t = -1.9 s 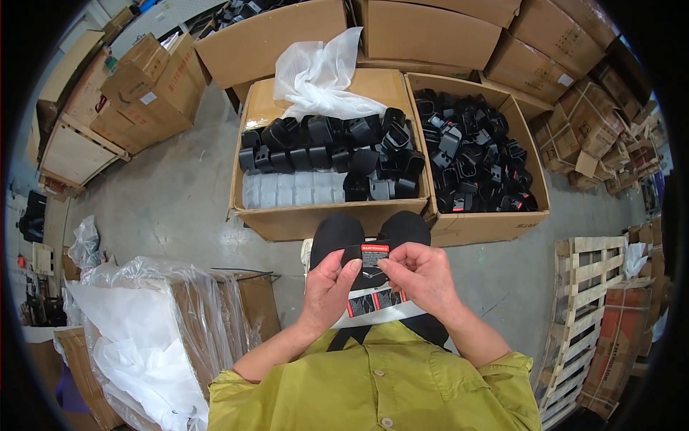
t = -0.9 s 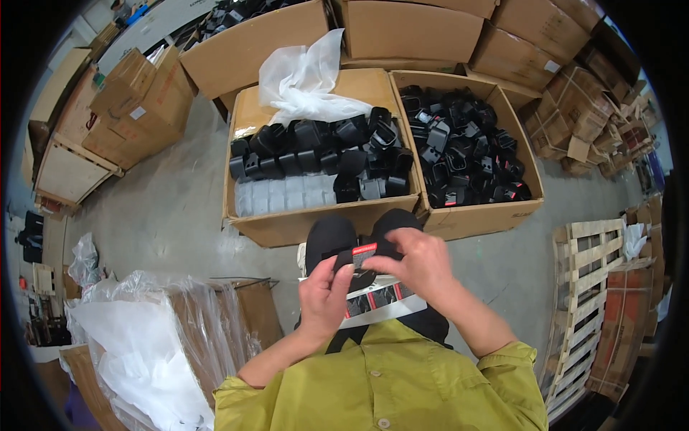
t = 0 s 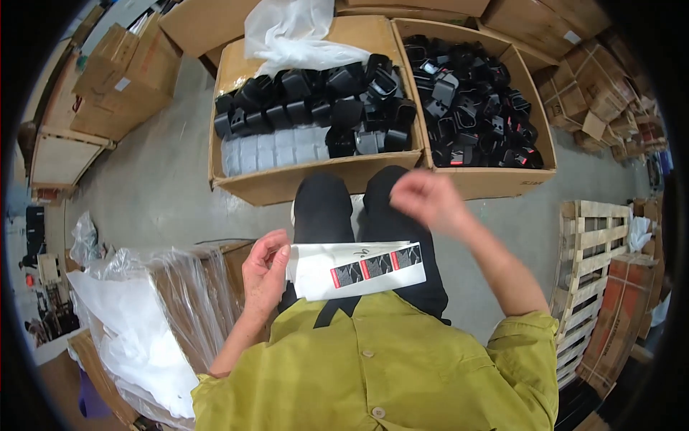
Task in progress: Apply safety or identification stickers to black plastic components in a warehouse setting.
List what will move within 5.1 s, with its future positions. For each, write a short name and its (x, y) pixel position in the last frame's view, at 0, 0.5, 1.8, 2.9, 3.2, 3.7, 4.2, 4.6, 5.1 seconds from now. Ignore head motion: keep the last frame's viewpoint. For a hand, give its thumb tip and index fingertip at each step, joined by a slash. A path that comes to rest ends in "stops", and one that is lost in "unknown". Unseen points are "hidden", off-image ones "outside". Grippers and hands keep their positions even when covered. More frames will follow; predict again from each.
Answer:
red and black sticker: (347, 275) (347, 275) (344, 269) (385, 238) (333, 252) (355, 208) (336, 209) (393, 113) (429, 89)
white sticker backing strip: (355, 272) (343, 275) (344, 280) (349, 270) stops
left hand: (286, 249)/(286, 240) (290, 265)/(278, 243) (341, 287)/(346, 281) (326, 295)/(332, 296) (338, 267)/(341, 241) (322, 239)/(318, 217) (329, 229)/(328, 213) (291, 192)/(266, 164) (302, 201)/(294, 180)
right hand: (399, 202)/(401, 195) (371, 289)/(362, 263) (357, 278)/(360, 262) (395, 233)/(395, 236) (350, 259)/(349, 256) (368, 216)/(370, 216) (356, 213)/(356, 207) (395, 138)/(400, 122) (420, 113)/(426, 100)

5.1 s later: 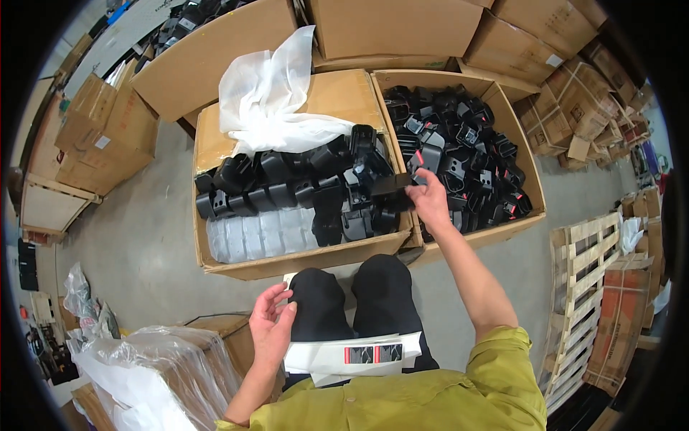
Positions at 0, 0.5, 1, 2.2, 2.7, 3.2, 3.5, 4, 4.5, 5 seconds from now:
black plastic component: (391, 192) (379, 348) (382, 423) (338, 349) (338, 349) (339, 352) (343, 348) (430, 198) hidden hidden
red and black sticker: (415, 163) (335, 273) (303, 341) (349, 346) (348, 348) (349, 341) (352, 343) (440, 195) hidden hidden
red and black sticker: (358, 354) (358, 354) (358, 354) (358, 354) (358, 354) (358, 354) (358, 354) (358, 354) (358, 354) (338, 348)
red and black sticker: (389, 352) (389, 352) (389, 352) (389, 352) (389, 352) (389, 352) (389, 352) (389, 352) (377, 356) (364, 359)
white sticker backing strip: (347, 358) (347, 358) (347, 358) (347, 358) (347, 358) (347, 358) (347, 358) (347, 358) (340, 353) (309, 347)
left hand: (296, 307)/(286, 286) (342, 376)/(333, 343) outside/(393, 428) (322, 347)/(339, 335) (320, 349)/(336, 335) (329, 359)/(337, 339) (331, 352)/(337, 337) (318, 316)/(310, 290) (290, 346)/(286, 331) (321, 367)/(318, 352)
right hand: (406, 191)/(411, 174) (371, 343)/(345, 285) (348, 382)/(320, 346) (363, 351)/(366, 352) (362, 352)/(366, 353) (358, 347)/(366, 347) (351, 354)/(363, 315) (447, 215)/(438, 220) (367, 362)/(356, 338) (339, 373)/(333, 332)

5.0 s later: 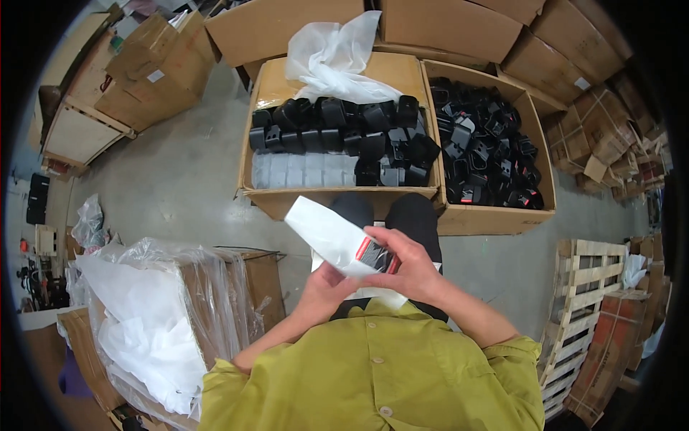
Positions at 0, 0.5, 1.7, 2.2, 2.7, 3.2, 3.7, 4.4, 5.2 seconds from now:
black plastic component: (372, 147) (372, 147) (372, 147) (372, 147) (372, 147) (372, 147) (376, 143) (361, 230) (364, 236)
red and black sticker: (371, 253) (368, 261) (412, 241) (377, 234) (352, 210) (406, 193) (443, 204) (365, 239) (375, 230)
red and black sticker: (394, 265) (390, 280) (404, 278) stops
white sticker backing strip: (347, 246) (342, 246) (371, 277) stops
left hand: (351, 272)/(350, 259) (331, 249)/(349, 249) (354, 280)/(361, 282) (376, 248)/(375, 232) (350, 217)/(345, 202) (352, 170)/(338, 150) (372, 145)/(367, 142) (344, 219)/(354, 213) (353, 227)/(362, 219)
right hand: (370, 274)/(373, 231) (374, 253)/(371, 256) (420, 233)/(422, 236) (391, 242)/(391, 239) (372, 208)/(374, 205) (416, 201)/(418, 203) (449, 215)/(450, 214) (382, 249)/(382, 249) (388, 243)/(391, 245)

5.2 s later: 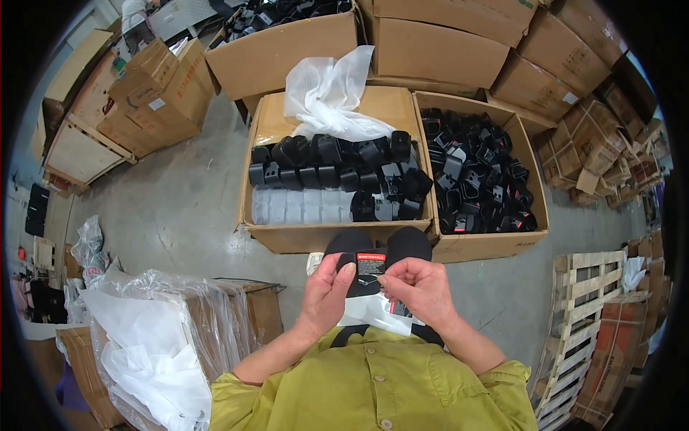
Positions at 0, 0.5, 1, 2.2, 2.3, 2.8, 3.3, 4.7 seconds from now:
red and black sticker: (398, 308) (398, 308) (398, 308) (399, 309) (401, 300) (377, 296) (382, 297) (410, 232)
white sticker backing strip: (368, 311) (368, 311) (368, 311) (361, 304) (359, 284) (327, 281) (336, 284) (363, 294)
left hand: (350, 266)/(358, 258) (351, 269)/(357, 259) (356, 273)/(358, 265) (321, 308)/(321, 300) (335, 325)/(333, 317) (355, 294)/(359, 287) (361, 292)/(373, 293) (341, 213)/(339, 194)
right hand: (383, 280)/(386, 281) (382, 280)/(385, 281) (374, 281)/(394, 257) (395, 319)/(390, 296) (393, 309)/(388, 300) (380, 304)/(383, 292) (389, 302)/(387, 299) (419, 245)/(420, 247)

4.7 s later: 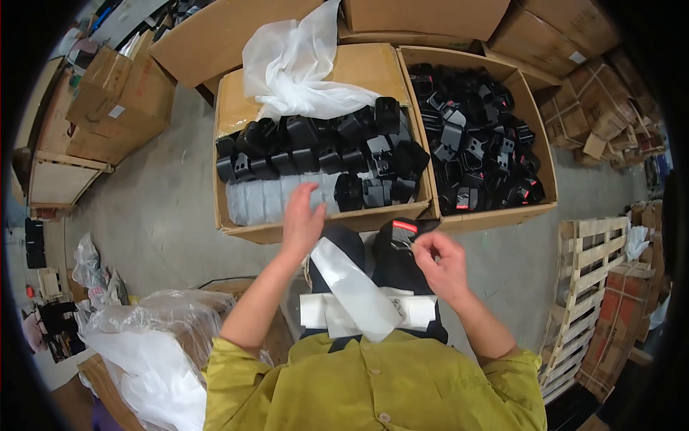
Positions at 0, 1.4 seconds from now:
black plastic component: (349, 192) (357, 312)
red and black sticker: (404, 234) (368, 304)
left hand: (321, 209)/(316, 187) (340, 298)/(346, 282)
right hand: (416, 250)/(417, 252) (382, 319)/(388, 317)

